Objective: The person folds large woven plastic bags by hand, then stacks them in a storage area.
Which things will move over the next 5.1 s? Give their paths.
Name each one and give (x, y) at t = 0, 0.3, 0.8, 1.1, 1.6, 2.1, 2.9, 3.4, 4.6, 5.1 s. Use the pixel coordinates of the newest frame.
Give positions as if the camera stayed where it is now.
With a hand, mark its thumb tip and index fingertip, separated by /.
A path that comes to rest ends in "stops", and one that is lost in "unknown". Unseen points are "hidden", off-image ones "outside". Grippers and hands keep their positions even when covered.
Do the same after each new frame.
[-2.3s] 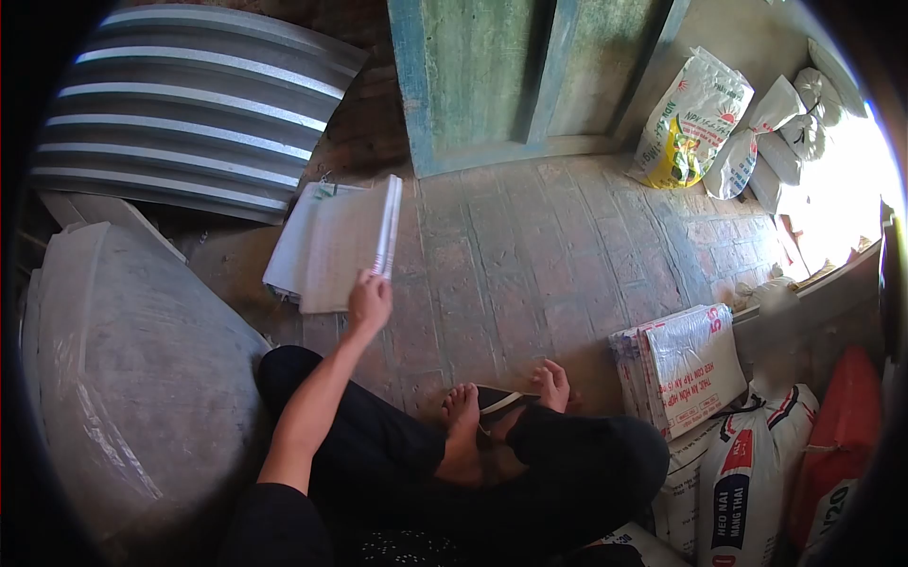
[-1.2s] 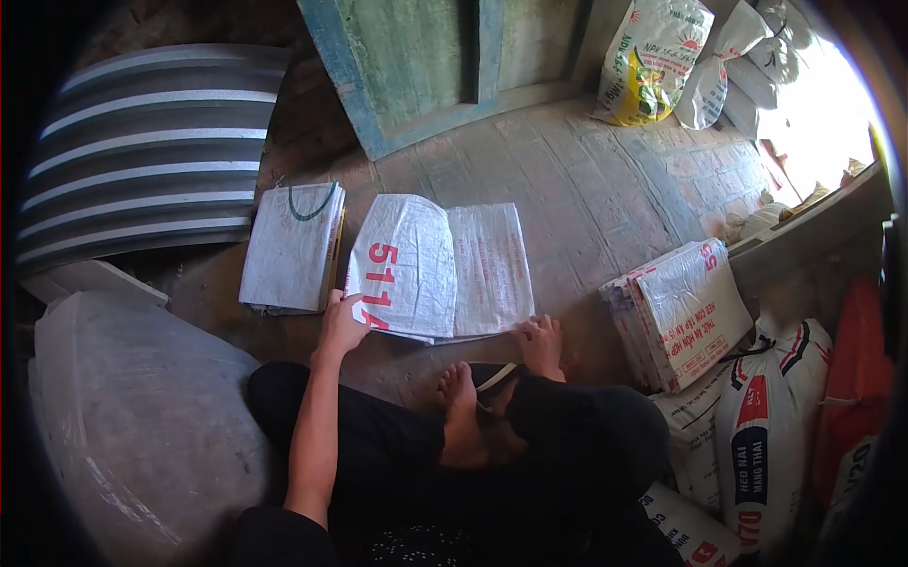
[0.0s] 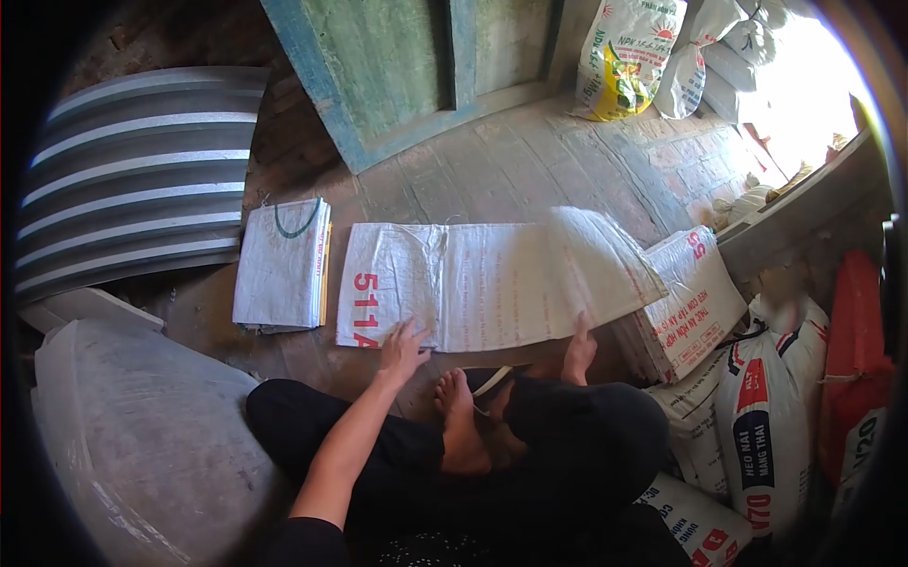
white woven bag with red 511A print: (490, 283) (492, 284) (441, 294) (449, 283) (406, 283) (447, 280) (452, 280) (504, 280) (497, 281) (493, 278)
left hand: (429, 351)/(428, 330) (422, 342)/(417, 337) (239, 309)/(245, 302) (277, 299)/(285, 294) (284, 300)/(287, 296) (424, 333)/(404, 297) (357, 297)/(349, 289) (488, 349)/(481, 326) (443, 313)/(448, 306) (449, 324)/(451, 324)
right hand: (583, 316)/(576, 322) (582, 312)/(580, 317) (620, 276)/(618, 280) (634, 250)/(629, 244) (507, 336)/(505, 306) (499, 344)/(501, 319) (509, 333)/(508, 320) (561, 331)/(549, 324) (532, 346)/(528, 360) (528, 322)/(515, 322)

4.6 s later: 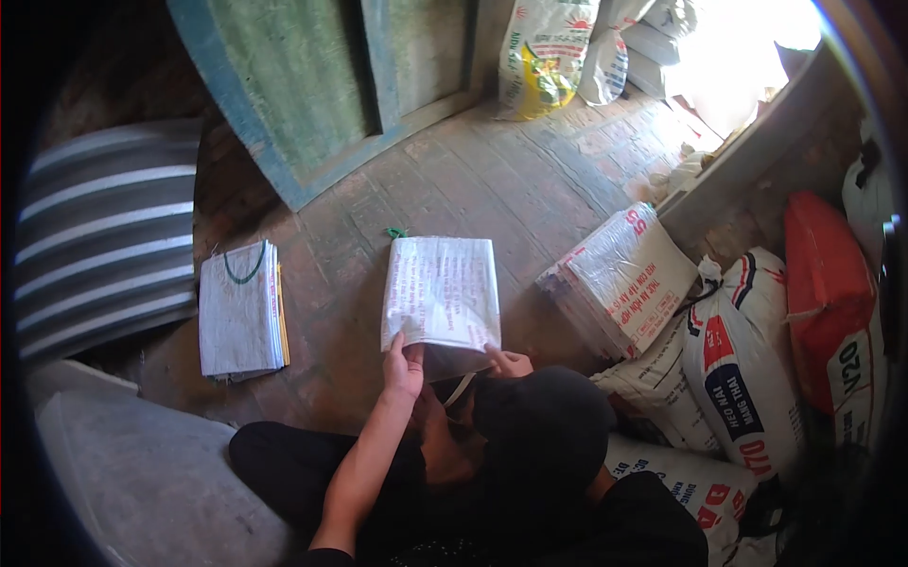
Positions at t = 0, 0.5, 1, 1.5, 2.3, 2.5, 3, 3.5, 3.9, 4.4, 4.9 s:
white woven bag with red 511A print: (441, 293) (438, 291) (454, 289) (636, 221) (642, 272) (640, 269) (630, 276) stops
white woven bag with green ring logo: (237, 310) (237, 310) (237, 310) (237, 310) (237, 310) (237, 310) (237, 310) (237, 313) (236, 312) (291, 303) (392, 282)
left hand: (397, 333)/(401, 325) (406, 342)/(408, 342) (447, 350)/(450, 352) (473, 353)/(482, 345) (438, 352)/(443, 346) (431, 349)/(436, 343) (322, 330)/(314, 321) (259, 352)/(250, 346) (263, 350)/(257, 341) (335, 331)/(329, 322) (331, 350)/(321, 318)
right hand: (489, 349)/(488, 363) (481, 327)/(469, 329) (481, 291)/(480, 287) (646, 288)/(646, 276) (641, 315)/(627, 304) (644, 311)/(625, 297) (550, 327)/(537, 320) (497, 340)/(481, 337) (498, 339)/(483, 336) (482, 337)/(476, 329) (466, 341)/(478, 313)

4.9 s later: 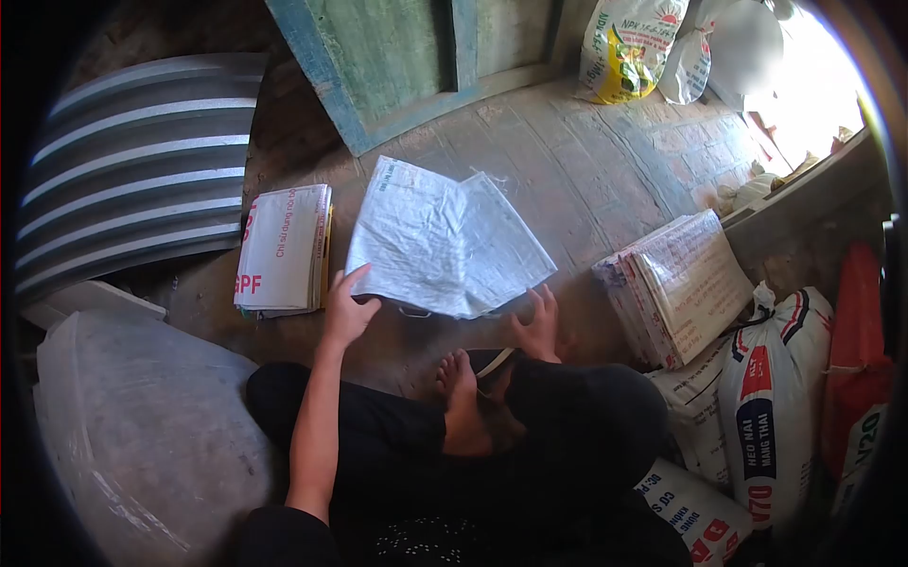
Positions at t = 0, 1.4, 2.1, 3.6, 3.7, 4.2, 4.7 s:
white woven bag with green ring logo: (447, 241) (369, 264) (384, 267) (494, 268) (495, 267) (493, 266) (470, 259)
left hand: (374, 300)/(369, 265) (265, 307)/(275, 287) (273, 303)/(278, 308) (361, 313)/(369, 286) (361, 316)/(372, 290) (368, 313)/(351, 303) (336, 275)/(325, 265)
right hand: (513, 315)/(531, 288) (489, 304)/(493, 286) (550, 276)/(542, 281) (617, 291)/(621, 283) (616, 292)/(621, 284) (605, 291)/(608, 282) (582, 299)/(585, 289)

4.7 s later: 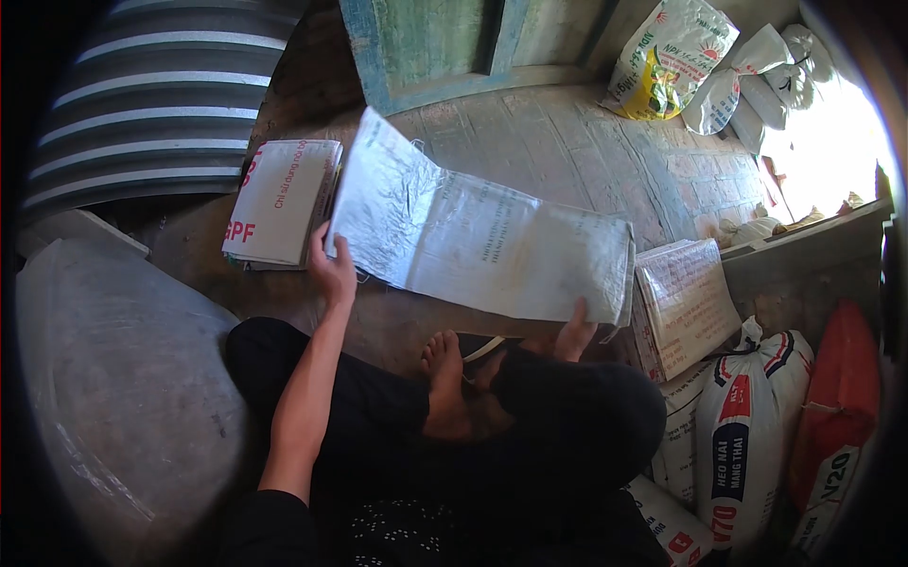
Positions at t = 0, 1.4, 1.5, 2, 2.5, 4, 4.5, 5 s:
white woven bag with green ring logo: (480, 241) (522, 237) (529, 241) (543, 248) (542, 252) (546, 249) (512, 235) (491, 231)
left hand: (341, 234)/(331, 222) (493, 270)/(499, 244) (525, 258)/(530, 228) (537, 243)/(537, 214) (549, 197)/(545, 182) (541, 231)/(544, 200) (463, 225)/(459, 215) (443, 248)/(430, 241)
right hand: (583, 300)/(586, 291) (550, 294)/(562, 281) (564, 306)/(571, 302) (592, 304)/(592, 294) (558, 325)/(582, 334) (580, 318)/(583, 324) (498, 288)/(510, 263) (456, 302)/(462, 257)

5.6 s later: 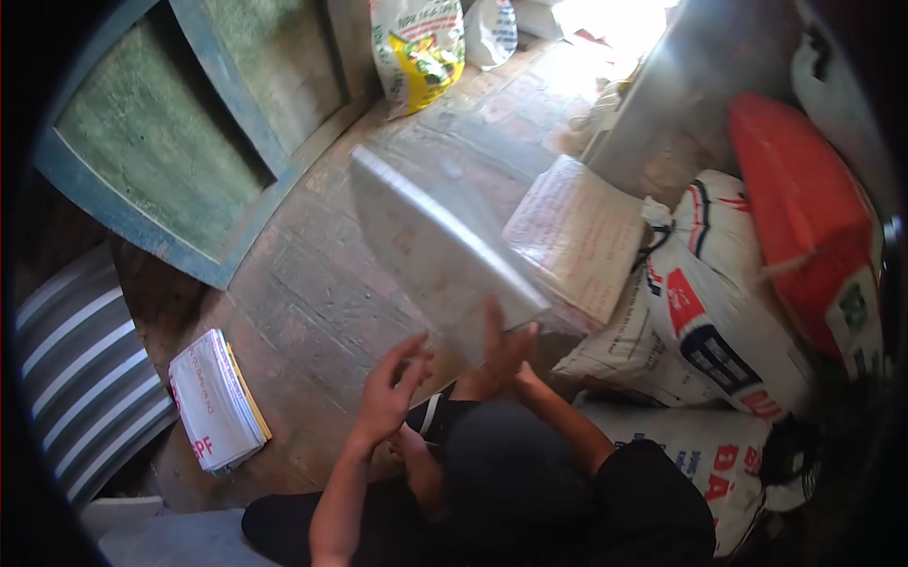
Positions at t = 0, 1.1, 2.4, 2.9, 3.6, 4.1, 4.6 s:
white woven bag with green ring logo: (443, 252) (577, 230) stops
white woven bag with red 551GPF print: (213, 401) (213, 401) (243, 383) (345, 349) (360, 328) stops
left hand: (420, 363)/(423, 338) (353, 443)/(347, 426) (276, 396)/(272, 395) (274, 393)/(273, 389) (314, 417)/(299, 405) (314, 423)/(306, 409) (279, 402)/(279, 407)
right hand: (490, 305)/(498, 295) (571, 274)/(555, 272) (363, 388)/(352, 364) (406, 337)/(408, 314) (437, 333)/(443, 294) (452, 338)/(446, 295) (449, 329)/(454, 298)

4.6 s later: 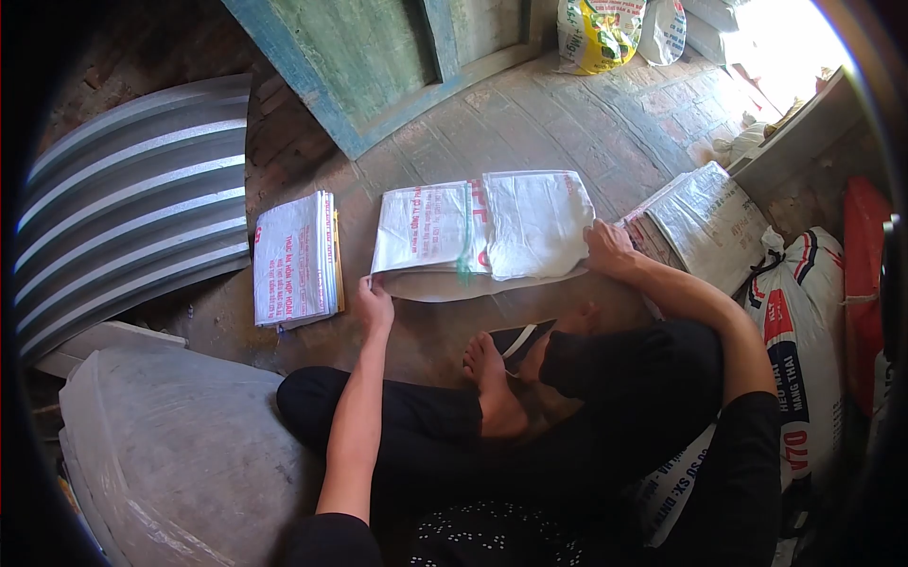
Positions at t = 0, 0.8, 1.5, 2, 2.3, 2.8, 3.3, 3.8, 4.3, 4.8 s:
white woven bag with red 551GPF print: (482, 231) (451, 228) (443, 252) (434, 249) (417, 249) (417, 249) (438, 222) (437, 189) (451, 188) (451, 200)
left hand: (379, 273)/(375, 279) (336, 284)/(341, 275) (322, 294)/(322, 302) (321, 293)/(320, 303) (303, 292)/(297, 296) (288, 258)/(289, 257) (286, 275)/(290, 276) (282, 281)/(284, 282) (455, 276)/(448, 248) (444, 284)/(444, 266)
right hand: (578, 264)/(592, 239) (617, 192)/(607, 209) (578, 262)/(609, 255) (504, 301)/(500, 267) (507, 292)/(506, 265) (534, 241)/(542, 240) (664, 202)/(647, 198) (608, 194)/(609, 193) (555, 228)/(549, 212) (510, 274)/(501, 249)

